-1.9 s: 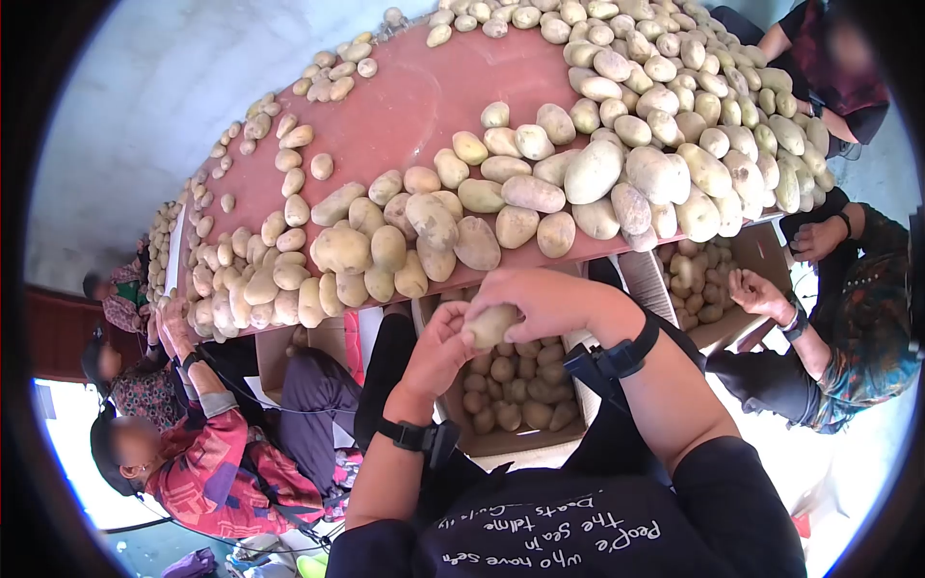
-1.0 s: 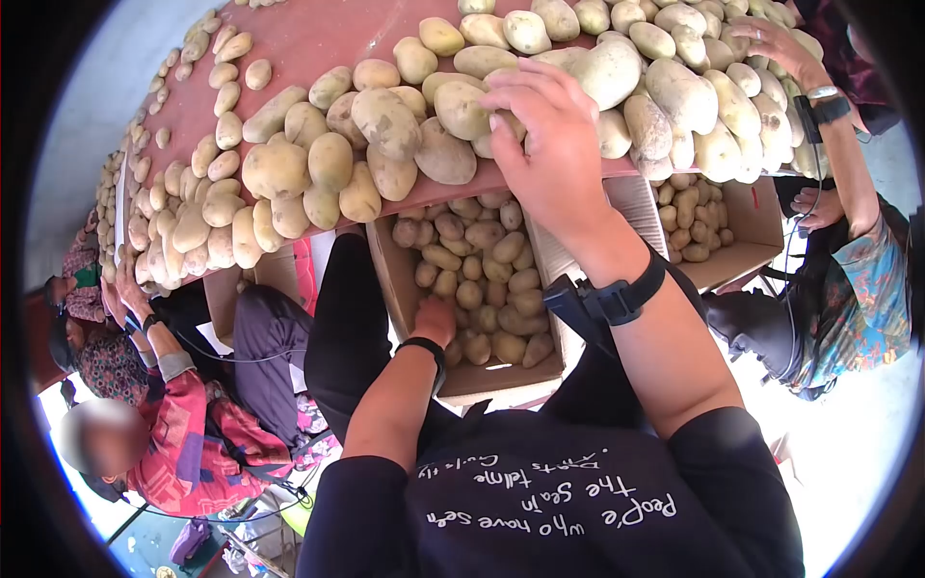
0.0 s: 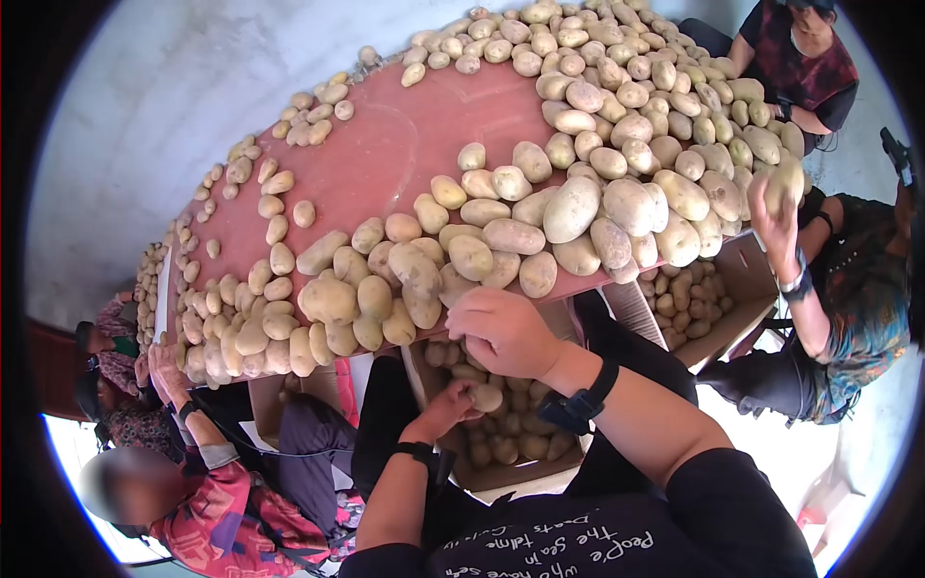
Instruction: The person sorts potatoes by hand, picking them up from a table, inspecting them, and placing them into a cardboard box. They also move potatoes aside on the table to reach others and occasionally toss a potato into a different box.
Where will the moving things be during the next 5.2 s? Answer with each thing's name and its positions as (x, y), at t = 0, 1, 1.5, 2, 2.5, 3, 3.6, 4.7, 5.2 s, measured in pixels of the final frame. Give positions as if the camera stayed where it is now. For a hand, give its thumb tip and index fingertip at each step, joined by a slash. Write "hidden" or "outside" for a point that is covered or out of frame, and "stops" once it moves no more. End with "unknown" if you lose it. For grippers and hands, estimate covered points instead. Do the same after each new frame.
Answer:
large rounded knobby potato: hidden hidden hidden (495, 411) (382, 250) (419, 221) stops
large lobed potato: hidden hidden hidden hidden hidden hidden hidden (507, 407) (407, 303)
oval yellowish potato: hidden hidden hidden hidden hidden hidden hidden (520, 386) (457, 265)
left hand: (472, 395)/(478, 385) (466, 406)/(463, 394) (496, 406)/(498, 397) (500, 415)/(498, 396) (373, 263)/(379, 227) (411, 226)/(406, 203) (548, 418)/(552, 385) (502, 429)/(518, 392) (373, 321)/(434, 258)
right hand: (473, 337)/(460, 334) (522, 240)/(505, 220) (518, 248)/(503, 239) (514, 250)/(498, 243) (542, 238)/(529, 228) (557, 232)/(547, 222) (548, 242)/(535, 235) (491, 305)/(476, 299) (453, 302)/(434, 237)

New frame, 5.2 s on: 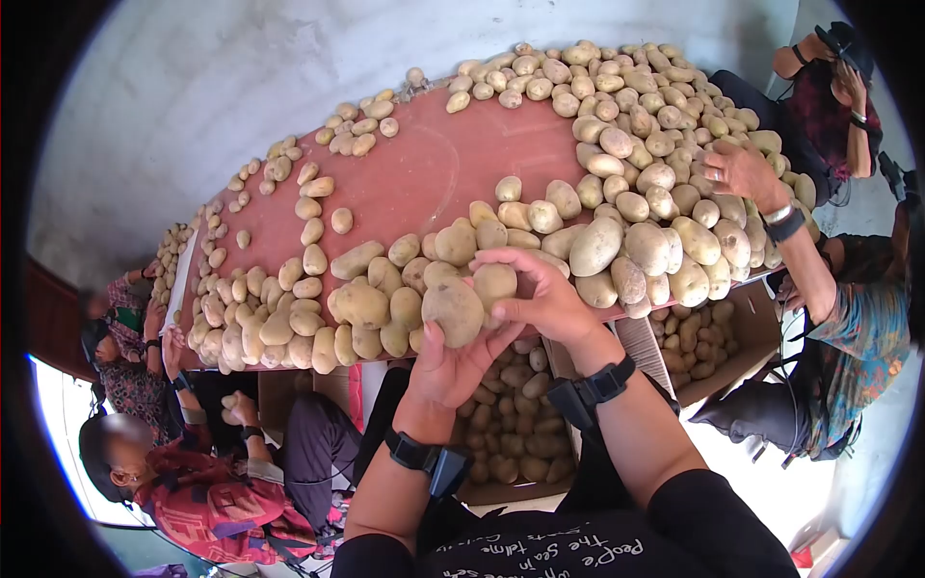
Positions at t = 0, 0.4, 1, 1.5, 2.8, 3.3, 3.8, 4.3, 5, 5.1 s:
large lobed potato: (452, 311) (373, 298) (526, 217) (564, 192) (503, 202) stops
oval yellowish potato: (494, 285) (535, 224) hidden hidden (544, 234) stops
left hand: (423, 322)/(477, 275) (369, 303)/(382, 280) (509, 261)/(500, 221) (554, 216)/(538, 184) (491, 212)/(489, 183) (499, 403)/(507, 408) (524, 374)/(525, 366) (525, 366)/(522, 356) (518, 403)/(507, 369) (516, 407)/(502, 372)
right hand: (491, 315)/(479, 257) (526, 254)/(526, 217) (521, 260)/(544, 203) (564, 245)/(582, 191) (582, 238)/(579, 218) (586, 239)/(582, 225) (570, 257)/(564, 246) (545, 273)/(532, 262) stops

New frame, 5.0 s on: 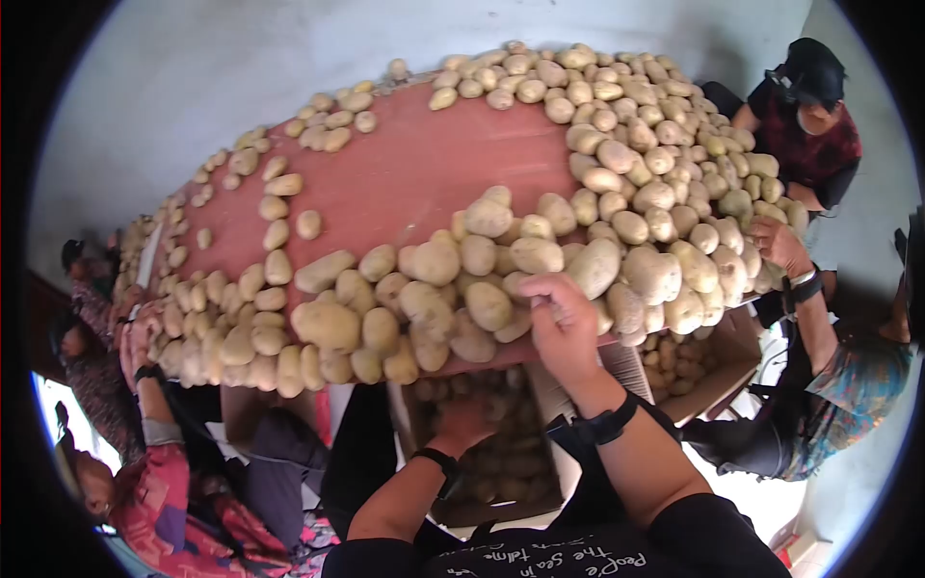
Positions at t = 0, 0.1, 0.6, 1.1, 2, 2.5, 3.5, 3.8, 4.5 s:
long lumpy pinkish potato: (494, 409) (489, 414) (368, 291) (367, 287) stops
left hand: (497, 427)/(486, 391) (497, 433)/(480, 395) (378, 324)/(359, 272) (442, 277)/(431, 241) (504, 343)/(511, 292) (521, 361)/(504, 298) (484, 264)/(466, 242) (486, 274)/(465, 246) (470, 229)/(459, 217)
right hand: (540, 299)/(528, 289) (541, 300)/(528, 291) (560, 290)/(554, 277) (589, 278)/(584, 265) (550, 308)/(547, 298) (526, 323)/(528, 310) (499, 351)/(490, 314) (495, 349)/(491, 314) (495, 348)/(496, 320)

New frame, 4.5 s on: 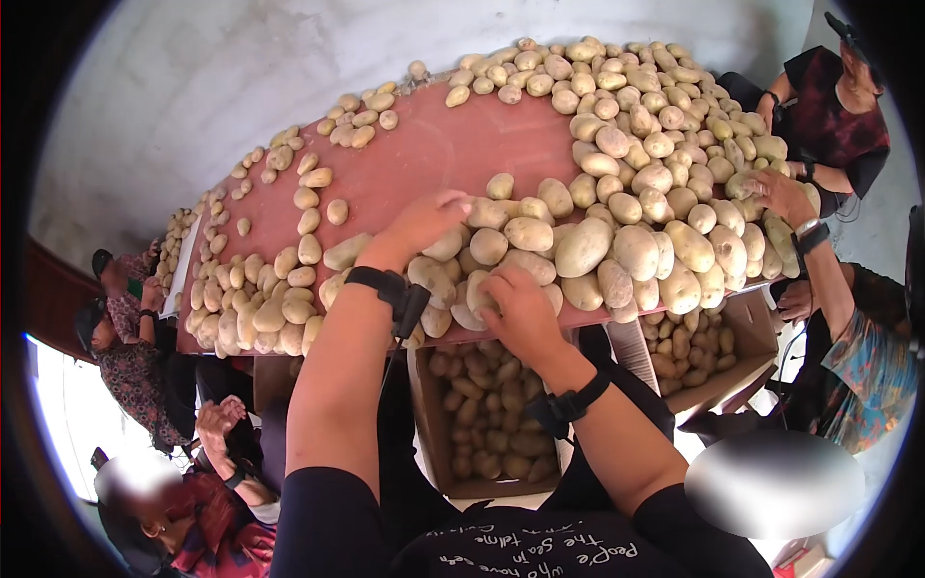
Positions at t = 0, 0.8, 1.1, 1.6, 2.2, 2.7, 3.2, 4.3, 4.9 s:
small round pinkish potato: hidden hidden hidden (451, 366) (302, 303) (312, 306) stops
small tan oval potato: hidden hidden hidden hidden hidden hidden hidden (453, 382) (277, 260)
small peach-colored potato: hidden hidden hidden hidden hidden hidden hidden (453, 408) (400, 358)
left hand: (467, 210)/(461, 200) (454, 411)/(451, 406) (455, 366)/(425, 367) (454, 367)/(437, 365) (316, 323)/(292, 297) (437, 398)/(438, 381) (467, 364)/(454, 355) (438, 387)/(454, 384) (274, 258)/(276, 260)
right hand: (486, 315)/(486, 288) (490, 299)/(480, 288) (491, 296)/(481, 289) (492, 296)/(482, 289) (498, 292)/(487, 286) (508, 289)/(498, 286) (505, 292)/(495, 289) (488, 287)/(476, 284) (499, 280)/(488, 277)

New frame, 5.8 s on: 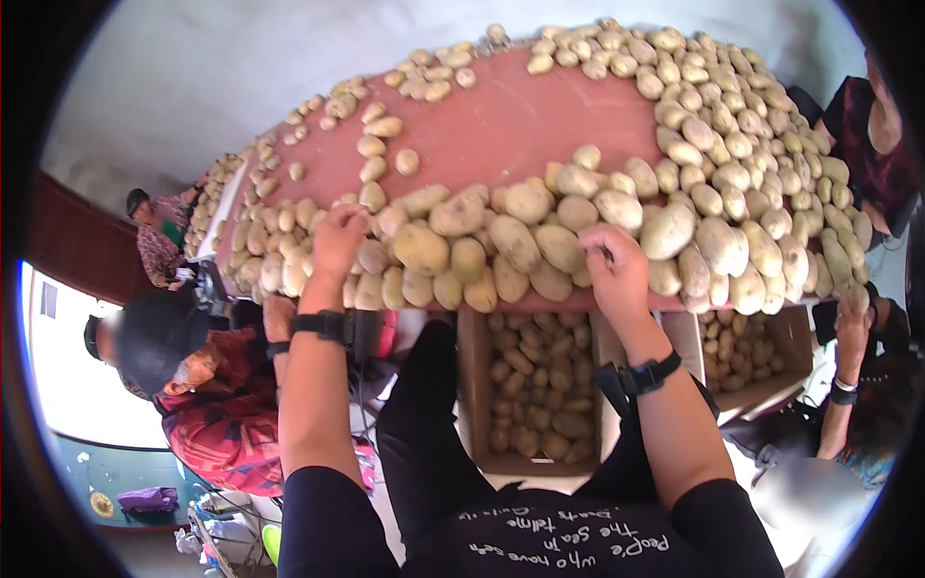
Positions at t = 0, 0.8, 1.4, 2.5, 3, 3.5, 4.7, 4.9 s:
small pinkish potato: hidden hidden hidden (331, 286) (349, 249) (356, 222) stops
small brownish potato: hidden hidden hidden (366, 300) (386, 266) stops
left hand: (365, 216)/(369, 215) (536, 344)/(528, 311) (543, 348)/(532, 326) (381, 316)/(348, 294) (389, 285)/(364, 251) (352, 230)/(365, 216) (512, 368)/(515, 351) (510, 364)/(517, 351)
right hand: (595, 249)/(588, 243) (602, 262)/(592, 257) (575, 273)/(562, 269) (570, 271)/(558, 266) (571, 264)/(561, 260) (570, 264)/(560, 260) (584, 271)/(572, 268) (582, 276)/(569, 271)

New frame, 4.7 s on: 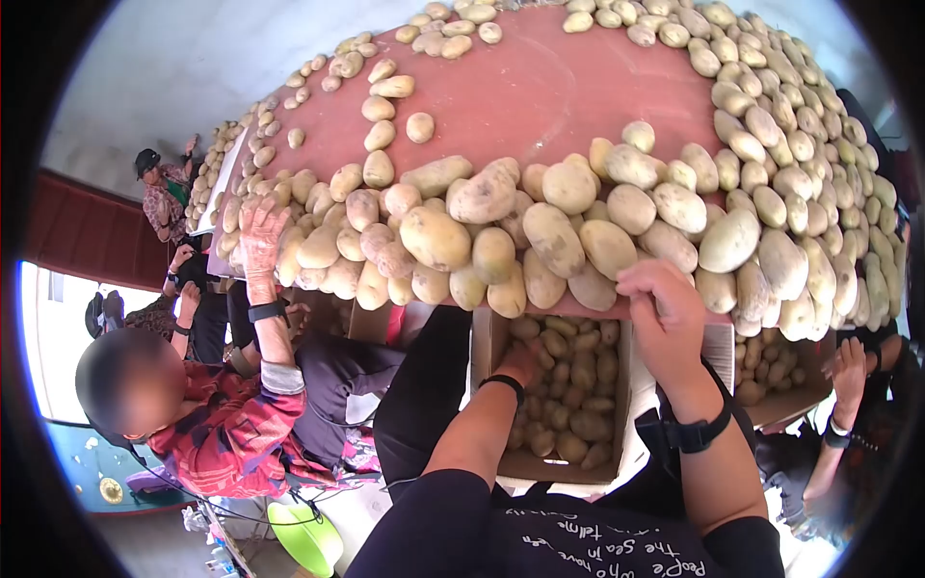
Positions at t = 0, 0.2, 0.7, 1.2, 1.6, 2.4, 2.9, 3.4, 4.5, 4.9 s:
slender yellow potato: hidden hidden hidden (566, 379) (411, 192) (438, 177) stops
rounded tan potato: hidden hidden hidden (554, 411) (411, 247) (366, 179) (364, 210) (377, 220) stops
left hand: (531, 360)/(534, 341) (530, 357)/(537, 341) (531, 362)/(542, 347) (552, 408)/(557, 366) (390, 236)/(389, 176) (351, 170)/(363, 168) (360, 217)/(344, 201) (371, 219)/(350, 205) (553, 357)/(543, 317) (559, 349)/(553, 316)
right hand: (643, 291)/(630, 287) (639, 295)/(626, 290) (628, 293)/(617, 289) (639, 294)/(628, 290) (643, 291)/(632, 287) (648, 289)/(638, 280) (637, 288)/(628, 283) (636, 291)/(627, 286) (653, 291)/(644, 286) (656, 302)/(648, 298)

